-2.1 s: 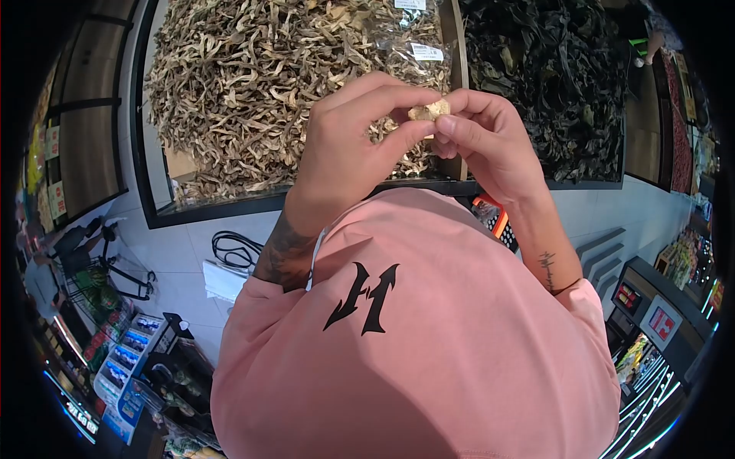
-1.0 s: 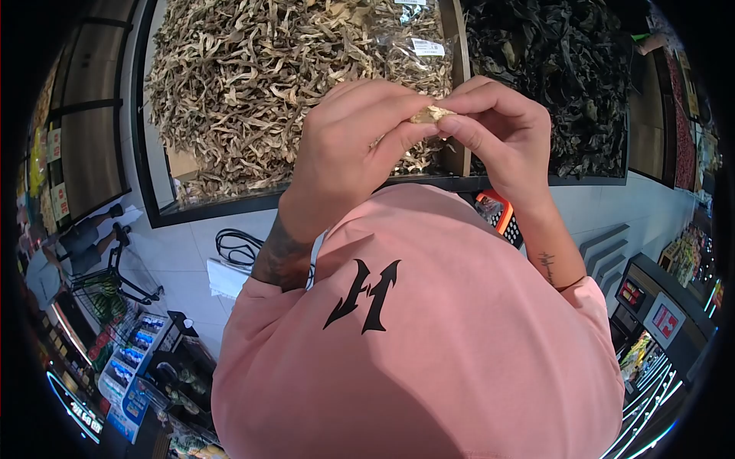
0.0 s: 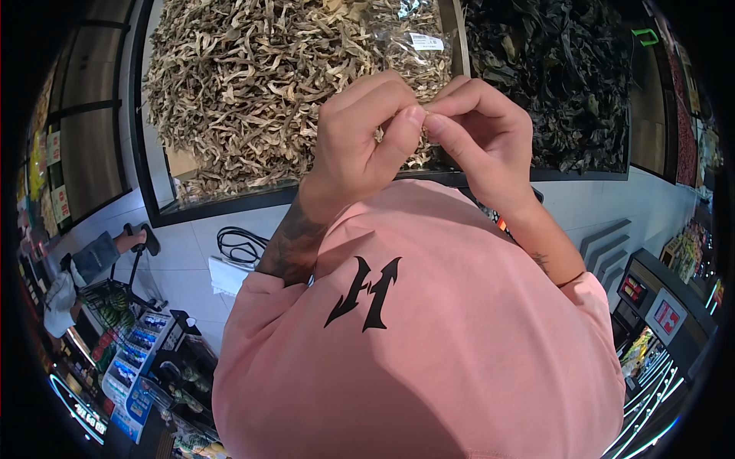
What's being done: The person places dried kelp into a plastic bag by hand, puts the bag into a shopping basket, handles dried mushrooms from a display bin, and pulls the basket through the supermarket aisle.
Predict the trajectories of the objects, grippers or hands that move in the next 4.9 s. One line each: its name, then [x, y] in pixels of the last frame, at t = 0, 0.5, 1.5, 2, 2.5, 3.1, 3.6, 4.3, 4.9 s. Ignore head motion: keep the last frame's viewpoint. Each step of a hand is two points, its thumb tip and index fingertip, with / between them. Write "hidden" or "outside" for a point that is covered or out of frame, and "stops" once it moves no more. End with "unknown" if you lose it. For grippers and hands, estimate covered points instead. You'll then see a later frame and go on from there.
pale dried mushroom piece: [424, 111] [427, 94] [427, 95] [402, 90] hidden hidden hidden hidden hidden
black shopping basket with orange handle: [495, 218] [495, 218] [495, 218] [495, 218] [495, 218] [558, 247] [584, 259] [592, 248] [616, 230]
left hand: [421, 112]/[412, 119] [412, 94]/[425, 112] [421, 110]/[417, 104] [395, 102]/[390, 97] [421, 131]/[421, 127] [555, 180]/[554, 177] [632, 340]/[635, 336] [650, 338]/[651, 336] [587, 233]/[592, 228]
right hand: [426, 126]/[426, 117] [445, 96]/[436, 92] [432, 103]/[431, 101] [414, 102]/[408, 90] [486, 146]/[493, 127] [499, 236]/[502, 232] [531, 251]/[531, 246] [550, 247]/[551, 244] [568, 242]/[571, 241]

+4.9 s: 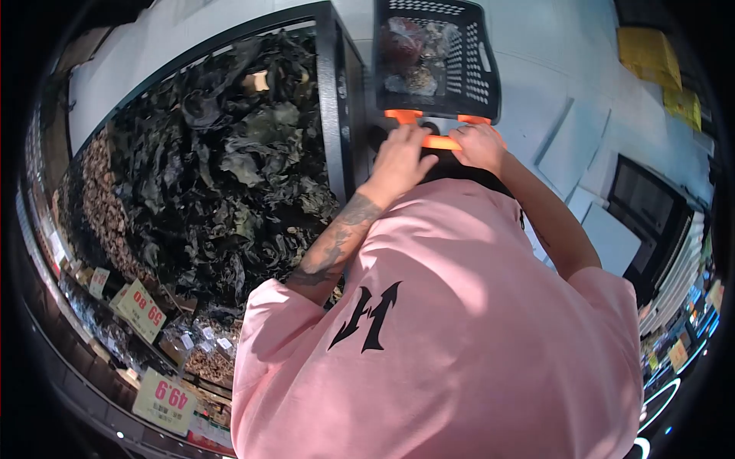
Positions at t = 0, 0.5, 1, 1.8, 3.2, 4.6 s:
black shopping basket with orange handle: [434, 63] outside outside outside [146, 14] [100, 76]
left hand: [433, 159]/[427, 134] [457, 60]/[446, 44] outside outside outside [136, 66]/[137, 69]
right hand: [457, 151]/[457, 140] [469, 54]/[468, 45] outside outside outside [132, 56]/[135, 52]

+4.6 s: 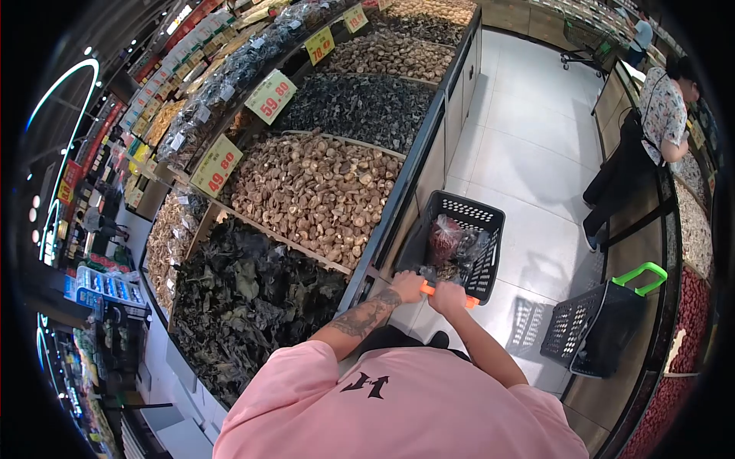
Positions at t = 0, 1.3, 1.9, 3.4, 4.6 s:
black shopping basket with orange handle: [455, 247] [482, 126] [482, 100] [485, 76] [497, 58]
left hand: [416, 294]/[417, 287] [463, 152]/[462, 153] [480, 125]/[478, 127] [479, 93]/[478, 95] [483, 68]/[481, 69]
right hand: [434, 297]/[440, 296] [478, 156]/[483, 155] [491, 120]/[494, 119] [529, 135]/[532, 139] [534, 124]/[534, 129]

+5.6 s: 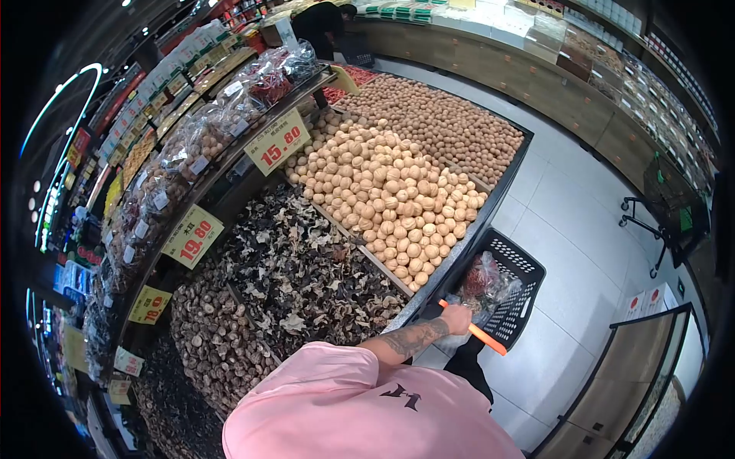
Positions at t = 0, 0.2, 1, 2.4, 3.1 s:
black shopping basket with orange handle: [496, 289] [514, 276] [547, 223] [566, 155] [535, 127]
left hand: [464, 324]/[461, 322] [475, 310]/[472, 307] [513, 247]/[508, 243] [525, 216]/[515, 219] [534, 176]/[530, 178]
right hand: [482, 371]/[478, 374] [503, 355]/[499, 359] [570, 320]/[567, 321] [574, 187]/[575, 184] [565, 150]/[565, 147]

